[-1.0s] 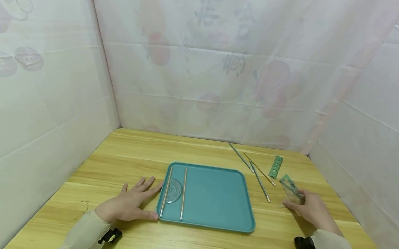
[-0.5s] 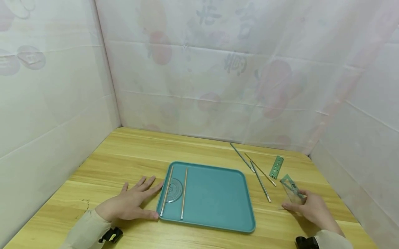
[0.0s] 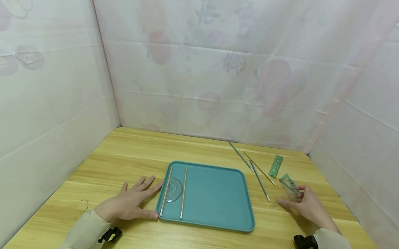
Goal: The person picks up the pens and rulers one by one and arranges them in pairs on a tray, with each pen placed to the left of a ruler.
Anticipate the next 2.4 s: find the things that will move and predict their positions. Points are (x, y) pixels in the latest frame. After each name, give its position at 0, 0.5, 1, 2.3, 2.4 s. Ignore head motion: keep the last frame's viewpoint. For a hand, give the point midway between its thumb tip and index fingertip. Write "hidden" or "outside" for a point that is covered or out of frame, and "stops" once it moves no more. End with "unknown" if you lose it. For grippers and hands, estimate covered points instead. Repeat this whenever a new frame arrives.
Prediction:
small clear triangle ruler: (287, 196) (281, 193) (281, 191) (280, 188) (279, 187)
right hand: (296, 195) (297, 191) (294, 191) (292, 178) (291, 176)

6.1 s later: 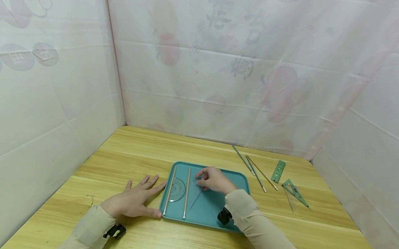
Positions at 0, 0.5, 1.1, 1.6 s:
right hand: (202, 183) (202, 185) (212, 178) (229, 169)

